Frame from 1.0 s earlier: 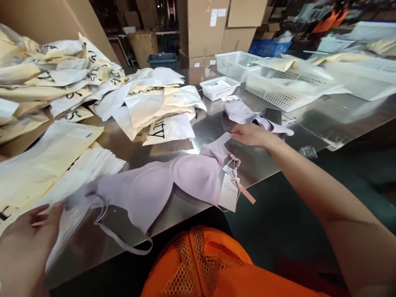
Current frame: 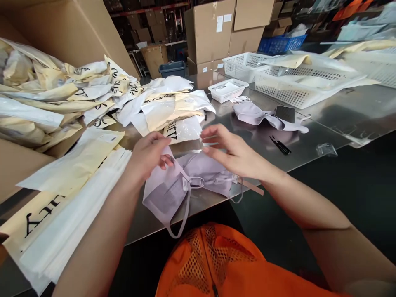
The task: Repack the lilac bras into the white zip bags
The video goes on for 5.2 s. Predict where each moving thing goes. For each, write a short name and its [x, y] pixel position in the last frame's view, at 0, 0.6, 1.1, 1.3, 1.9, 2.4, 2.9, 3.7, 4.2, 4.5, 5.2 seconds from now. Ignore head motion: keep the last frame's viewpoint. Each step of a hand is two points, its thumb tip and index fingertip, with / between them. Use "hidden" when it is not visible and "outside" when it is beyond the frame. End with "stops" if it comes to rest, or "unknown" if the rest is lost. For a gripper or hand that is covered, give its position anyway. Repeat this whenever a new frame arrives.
left hand: [165, 137]/[159, 140] [177, 162]/[178, 158] [189, 165]/[191, 163] [206, 158]/[201, 161] [213, 160]/[208, 166] [214, 164]/[207, 169] [209, 165]/[206, 170] [196, 164]/[192, 164] [200, 163]/[199, 162] [202, 162]/[202, 153] [161, 170]/[160, 163]
right hand: [195, 154]/[194, 141] [204, 220]/[199, 199] [200, 207]/[205, 216] [223, 169]/[228, 175] [221, 169]/[227, 176] [217, 168]/[224, 172] [227, 174]/[235, 179] [229, 176]/[235, 181] [213, 171]/[210, 173] [221, 177]/[218, 178] [176, 198]/[174, 196]

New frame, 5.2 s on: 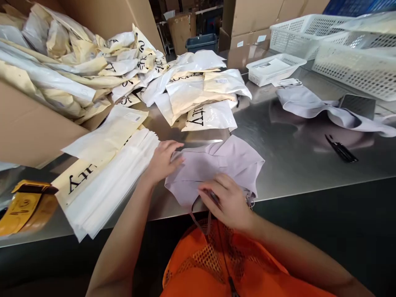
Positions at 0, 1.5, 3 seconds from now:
lilac bra with hang tags: [213, 172] [216, 169] [249, 177]
left hand: [184, 158]/[184, 151] [199, 155]/[191, 156] [128, 155]/[123, 158]
right hand: [200, 191]/[198, 188] [202, 182]/[199, 182] [246, 171]/[245, 172]

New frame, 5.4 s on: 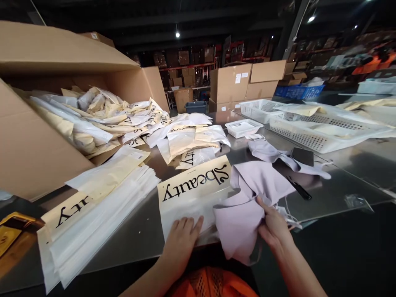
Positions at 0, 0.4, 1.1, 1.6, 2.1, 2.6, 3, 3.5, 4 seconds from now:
lilac bra with hang tags: [251, 202] [252, 223] [255, 278] [236, 239] [221, 210] [218, 212] [206, 206] [203, 206] [190, 205]
white zip bag with cream printed band: [193, 196] [191, 200] [213, 200] [219, 198] [214, 193] [212, 194] [207, 195] [202, 199] [193, 198]
left hand: [189, 231]/[201, 220] [172, 239]/[189, 229] [192, 249]/[223, 228] [186, 246]/[213, 217] [192, 233]/[211, 200] [186, 238]/[207, 207] [179, 254]/[191, 245] [162, 232]/[162, 244] [216, 252]/[219, 270]

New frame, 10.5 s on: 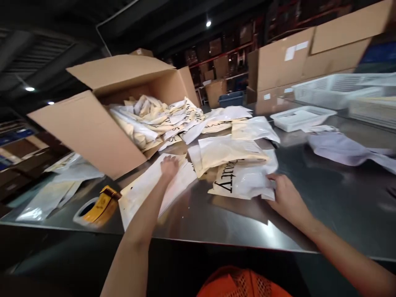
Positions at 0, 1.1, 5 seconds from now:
printed cream and white packed bag: [244, 179] [212, 206] hidden
cream and white packed bag with barcode: [229, 153] [233, 168] [235, 155]
right hand: [261, 192]/[264, 178] [277, 202]/[267, 201] [213, 215]/[210, 215]

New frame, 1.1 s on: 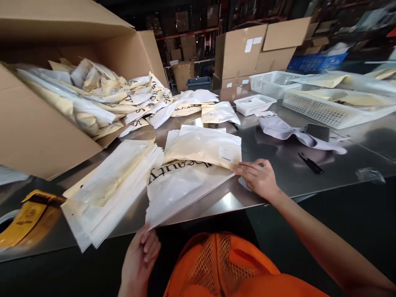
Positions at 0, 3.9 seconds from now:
cream and white packed bag with barcode: [204, 147] [205, 135]
right hand: [240, 172]/[233, 172] [187, 195]/[184, 195]

